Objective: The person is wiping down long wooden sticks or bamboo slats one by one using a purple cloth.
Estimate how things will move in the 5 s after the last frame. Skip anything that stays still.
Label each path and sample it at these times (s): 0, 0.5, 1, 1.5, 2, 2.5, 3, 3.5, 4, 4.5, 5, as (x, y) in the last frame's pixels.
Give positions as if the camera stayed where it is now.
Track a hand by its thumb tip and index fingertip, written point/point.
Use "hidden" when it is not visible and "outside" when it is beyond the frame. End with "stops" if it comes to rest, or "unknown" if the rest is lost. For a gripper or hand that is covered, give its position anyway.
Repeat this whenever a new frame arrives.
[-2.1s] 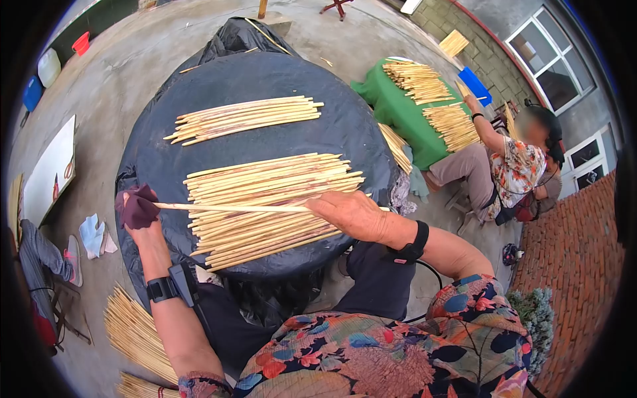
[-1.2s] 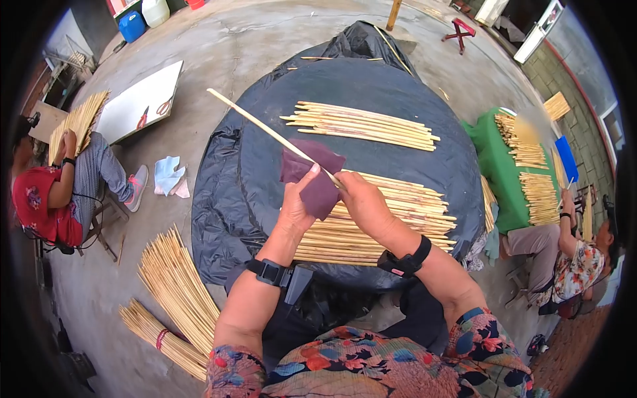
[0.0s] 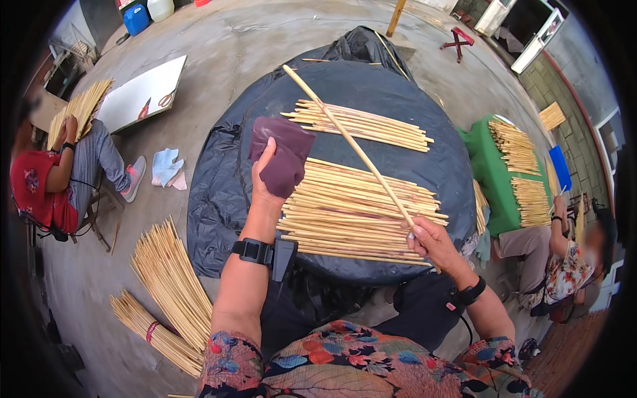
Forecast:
purple cloth: (282, 154) (305, 167) (253, 157) (326, 168) (339, 175) (367, 209) (293, 207) (261, 215) (334, 238) (274, 205) (247, 198)
long pale wooden stick: (364, 159) (299, 149) (337, 197) (326, 148) (347, 144) (382, 229) (390, 276) (409, 234) (317, 242) (340, 281) (397, 270)
left hand: (267, 136)/(283, 134) (313, 151)/(320, 157) (250, 138)/(258, 141) (322, 147)/(333, 151) (350, 170)/(347, 156) (355, 222)/(355, 214) (274, 221)/(276, 217) (252, 198)/(270, 187) (347, 225)/(347, 216) (271, 185)/(281, 186) (237, 181)/(251, 180)
right hand: (415, 226)/(403, 225) (332, 186)/(323, 197) (418, 238)/(417, 240) (371, 214)/(362, 219) (350, 219)/(342, 216) (427, 226)/(422, 208) (458, 273)/(460, 268) (439, 264)/(436, 253) (361, 257)/(358, 244) (405, 304)/(403, 293) (439, 310)/(432, 302)

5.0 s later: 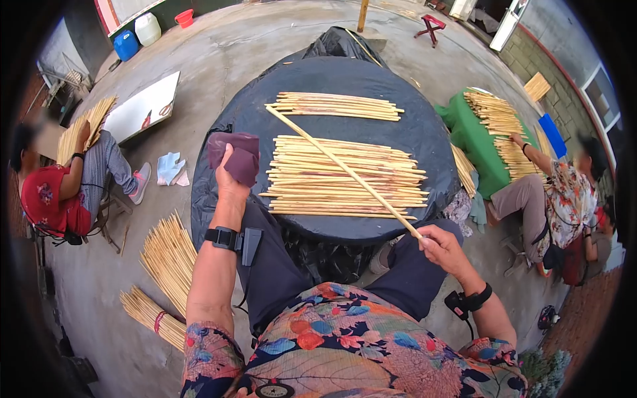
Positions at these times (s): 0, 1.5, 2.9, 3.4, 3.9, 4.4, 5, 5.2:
purple cloth: (235, 156) (263, 155) (271, 142) (287, 150) (294, 147) (299, 140) (299, 135) (293, 138)
long pale wooden stick: (348, 171) (320, 177) (340, 135) (331, 128) hidden hidden hidden hidden
long pale wooden stick: hidden hidden hidden (334, 116) (324, 119) (271, 117) (260, 109) (250, 118)
left hand: (226, 142)/(238, 142) (257, 135)/(264, 138) (266, 131)/(271, 131) (282, 142)/(286, 142) (289, 141)/(293, 141) (296, 133)/(303, 133) (300, 127)/(300, 126) (288, 124)/(290, 124)
right hand: (421, 236)/(412, 229) (400, 222)/(397, 228) (394, 146)/(391, 147) (358, 116)/(356, 116) (355, 123)/(354, 121) (309, 137)/(304, 133) (301, 133)/(297, 124) (289, 139)/(286, 136)

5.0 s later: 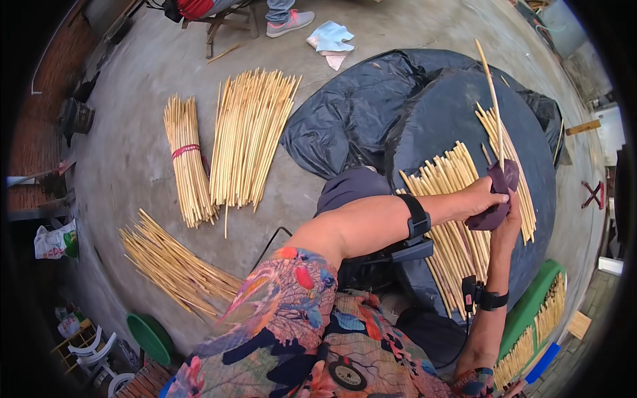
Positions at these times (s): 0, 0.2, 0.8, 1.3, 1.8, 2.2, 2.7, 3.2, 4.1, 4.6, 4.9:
purple cloth: (496, 194) (491, 189) (482, 158) (478, 148) (477, 144) (493, 174) (487, 189) (480, 187) (465, 287) (432, 297) (452, 289)
long pale wooden stick: (499, 129) (486, 124) (468, 137) (478, 211) (505, 188) (508, 161) (492, 166) (480, 245) (491, 258) (479, 296) (496, 274)
left hand: (507, 196)/(502, 186) (505, 182)/(500, 175) (483, 124)/(489, 134) (474, 110)/(481, 117) (471, 105)/(487, 117) (493, 139)/(509, 161) (501, 186)/(502, 186) (497, 170)/(499, 182) (474, 287)/(488, 268) (445, 300)/(456, 280) (464, 294)/(462, 279)
right hand: (499, 196)/(504, 183) (491, 191)/(491, 183) (480, 215)/(482, 206) (475, 304)/(472, 297) (485, 266)/(477, 261) (501, 208)/(485, 208) (486, 210)/(471, 218) (460, 323)/(449, 329) (486, 311)/(493, 305) (497, 306)/(501, 300) (492, 307)/(500, 300)

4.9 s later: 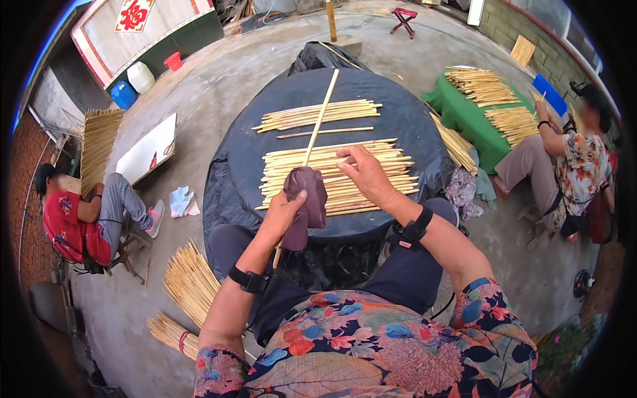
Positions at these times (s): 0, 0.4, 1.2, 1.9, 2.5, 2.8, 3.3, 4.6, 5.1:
purple cloth: (305, 202) (322, 186) (346, 169) (348, 157) (379, 140) (406, 140) (356, 156) (392, 137) (344, 159)
long pale wooden stick: (306, 161) (313, 163) (303, 153) (361, 155) (371, 162) (346, 201) (326, 130) (273, 170) (360, 129)
left hand: (307, 192)/(306, 192) (320, 164)/(328, 170) (320, 171)/(320, 164) (349, 185)/(356, 182) (327, 210)/(327, 211) (280, 253)/(282, 251) (301, 193)/(311, 200) (244, 256)/(247, 262) (333, 182)/(335, 173)
right hand: (339, 166)/(339, 157) (329, 182)/(340, 155) (349, 158)/(338, 154) (358, 148)/(348, 151) (388, 127)/(384, 125) (417, 125)/(413, 123) (373, 142)/(361, 137) (405, 122)/(397, 122) (352, 144)/(338, 144)

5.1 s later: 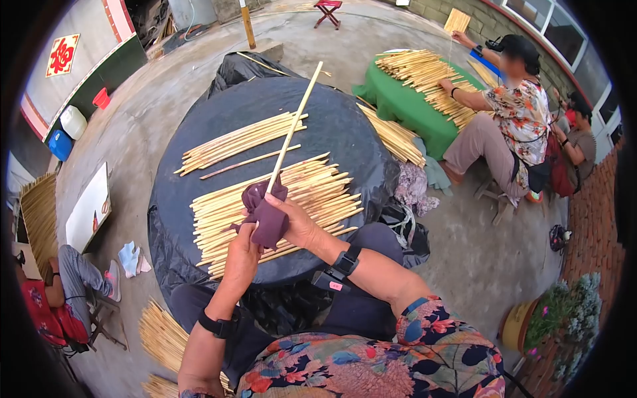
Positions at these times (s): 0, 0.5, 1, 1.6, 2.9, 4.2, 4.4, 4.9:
purple cloth: (265, 211) (278, 214) (328, 167) (273, 212) (346, 159) (320, 172) (315, 168) (287, 197)
long pale wooden stick: (278, 167) (293, 179) (281, 245) (260, 183) (268, 193) hidden hidden hidden
long pale wooden stick: (251, 160) (251, 160) (251, 160) (251, 160) (251, 160) (252, 155) (249, 133) (305, 165)
left hand: (260, 236)/(260, 224) (269, 248)/(272, 251) (225, 331)/(230, 333) (248, 247)/(250, 239) (208, 218)/(208, 217) (216, 174)/(216, 173) (215, 159)/(213, 159) (269, 212)/(275, 208)
right hand: (270, 193)/(255, 193) (280, 185)/(277, 194) (352, 138)/(342, 140) (286, 180)/(265, 184) (372, 133)/(358, 131) (336, 147)/(325, 150) (335, 146)/(321, 149) (285, 179)/(281, 176)

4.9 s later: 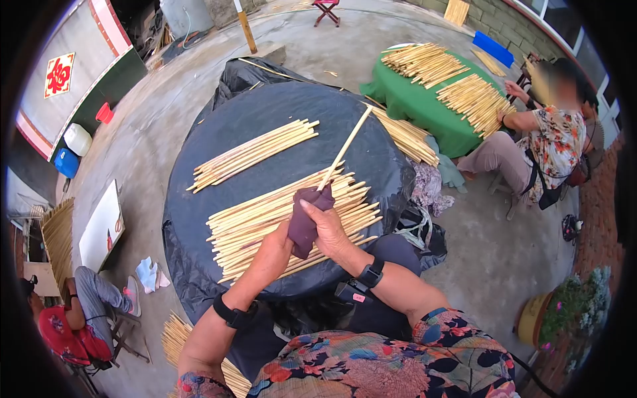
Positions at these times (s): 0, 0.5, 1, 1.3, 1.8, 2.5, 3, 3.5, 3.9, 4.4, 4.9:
purple cloth: (309, 218) (328, 209) (375, 172) (329, 201) (323, 213) (312, 227) (320, 217) (349, 187) (352, 184) (315, 222) (362, 179)
long pale wooden stick: (323, 182) (318, 219) (276, 265) (271, 225) (332, 188) (330, 195) (343, 195) (322, 245) (316, 257) (331, 205) (319, 251)
left hand: (292, 234)/(297, 230) (288, 275)/(290, 277) (241, 326)/(244, 328) (258, 296)/(262, 295) (318, 242)/(318, 241) (298, 238)/(300, 230) (314, 246)/(308, 245) (290, 291)/(296, 304) (280, 307)/(286, 320) (307, 255)/(300, 254) (268, 319)/(270, 325)
right hand: (305, 200)/(300, 195) (328, 177)/(324, 180) (398, 147)/(386, 147) (360, 165)/(331, 159) (342, 191)/(312, 190) (303, 245)/(295, 233) (321, 214)/(318, 209) (356, 172)/(352, 166) (362, 165)/(355, 161) (319, 211)/(312, 206) (375, 162)/(370, 155)

